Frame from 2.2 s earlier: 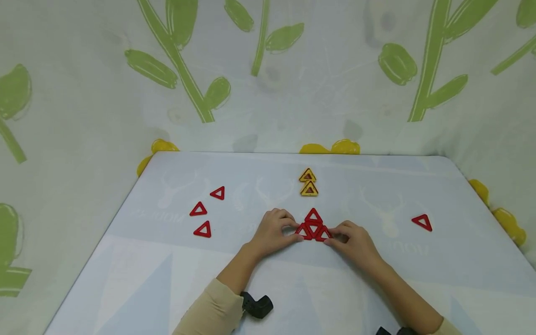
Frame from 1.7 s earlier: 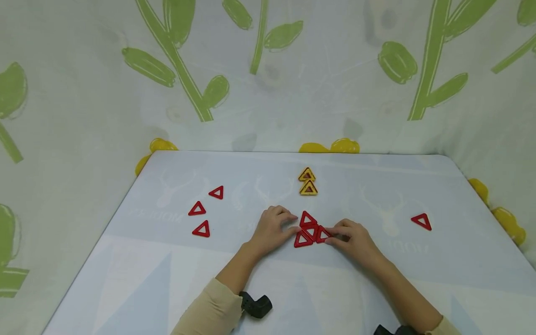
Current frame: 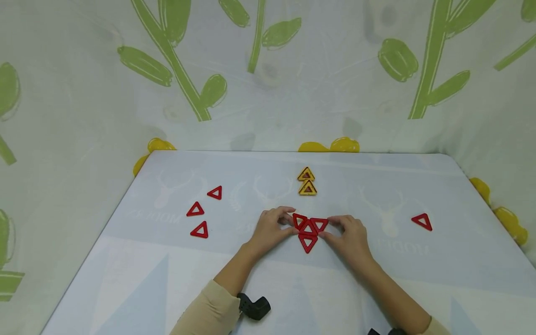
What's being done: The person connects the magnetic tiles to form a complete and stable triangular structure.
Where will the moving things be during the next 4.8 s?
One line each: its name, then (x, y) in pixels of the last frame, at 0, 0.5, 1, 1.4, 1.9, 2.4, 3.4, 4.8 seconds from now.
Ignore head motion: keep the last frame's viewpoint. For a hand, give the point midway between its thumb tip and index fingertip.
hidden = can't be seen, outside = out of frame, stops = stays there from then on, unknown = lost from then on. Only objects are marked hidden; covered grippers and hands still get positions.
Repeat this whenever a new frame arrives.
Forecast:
left hand: (295, 222) (297, 226) (298, 227) (300, 229) (301, 226) (300, 223) (298, 235) (297, 236)
right hand: (323, 227) (319, 226) (316, 228) (315, 230) (312, 232) (310, 235) (322, 239) (319, 235)

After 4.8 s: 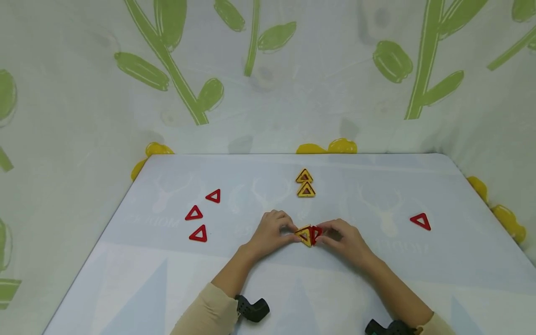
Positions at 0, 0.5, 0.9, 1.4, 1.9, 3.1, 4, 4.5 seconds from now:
four-piece red and yellow magnetic tile assembly: (309, 235) (308, 234) (308, 234) (306, 223) (307, 213) (308, 206) stops
left hand: (296, 238) (298, 239) (298, 238) (299, 229) (299, 218) (293, 210) (247, 210) (217, 219)
right hand: (318, 237) (312, 234) (311, 235) (312, 226) (311, 215) (323, 207) (366, 207) (400, 211)

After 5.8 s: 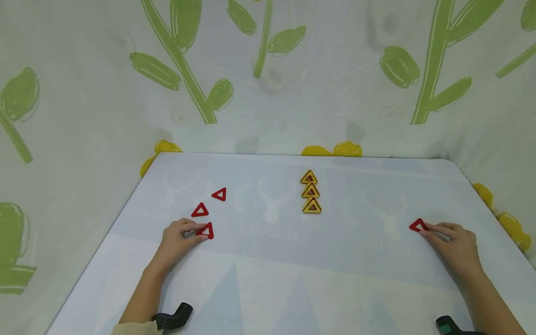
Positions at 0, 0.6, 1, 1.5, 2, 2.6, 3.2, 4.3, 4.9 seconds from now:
red triangular magnetic tile: (206, 232) (211, 233) (218, 233) (226, 234) (232, 234) (242, 235) (256, 236) (273, 240) (281, 242)
red triangular magnetic tile: (419, 226) (410, 230) (404, 233) (399, 234) (391, 236) (379, 237) (369, 240) (350, 244) (339, 247)
left hand: (203, 233) (209, 234) (215, 235) (223, 236) (230, 235) (240, 235) (255, 237) (272, 241) (281, 244)
right hand: (427, 231) (417, 234) (410, 236) (402, 236) (394, 237) (382, 239) (371, 242) (351, 246) (340, 248)

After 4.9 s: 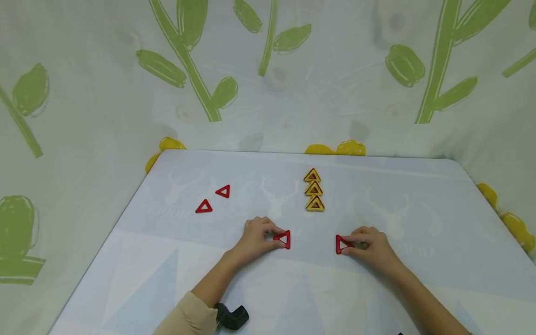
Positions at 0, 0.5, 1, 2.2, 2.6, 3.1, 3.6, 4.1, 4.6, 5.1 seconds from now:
red triangular magnetic tile: (284, 239) (291, 240) (299, 241) (308, 243) stops
red triangular magnetic tile: (342, 245) (335, 245) (328, 245) (322, 244) stops
left hand: (284, 241) (291, 242) (299, 243) (308, 244) (306, 243) (284, 223) (245, 204) (212, 198) (199, 205) (201, 208)
right hand: (342, 246) (336, 247) (328, 247) (320, 246) stops

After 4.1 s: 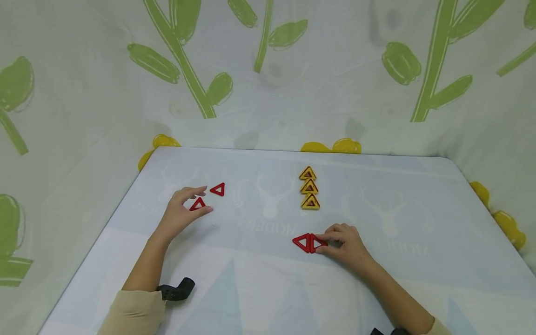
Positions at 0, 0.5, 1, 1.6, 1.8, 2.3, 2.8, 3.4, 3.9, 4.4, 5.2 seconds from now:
red triangular magnetic tile: (198, 205) (198, 205) (200, 207) (205, 211) (209, 212) (221, 213) (232, 213) (244, 215) (256, 218) (268, 219) (282, 224)
left hand: (206, 197) (193, 203) (196, 206) (202, 210) (205, 211) (218, 213) (230, 213) (244, 215) (255, 218) (267, 219) (281, 225)

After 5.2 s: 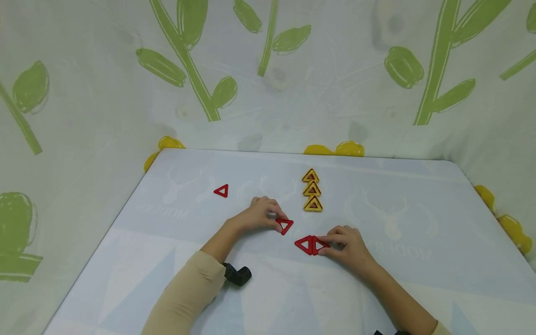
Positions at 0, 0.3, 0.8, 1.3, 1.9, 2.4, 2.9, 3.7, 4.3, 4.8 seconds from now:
red triangular magnetic tile: (285, 225) (289, 227) (296, 229) (300, 233) stops
left hand: (283, 227) (288, 228) (294, 230) (298, 233) (300, 238) (292, 231) (268, 217) (226, 195) (217, 189) (218, 192)

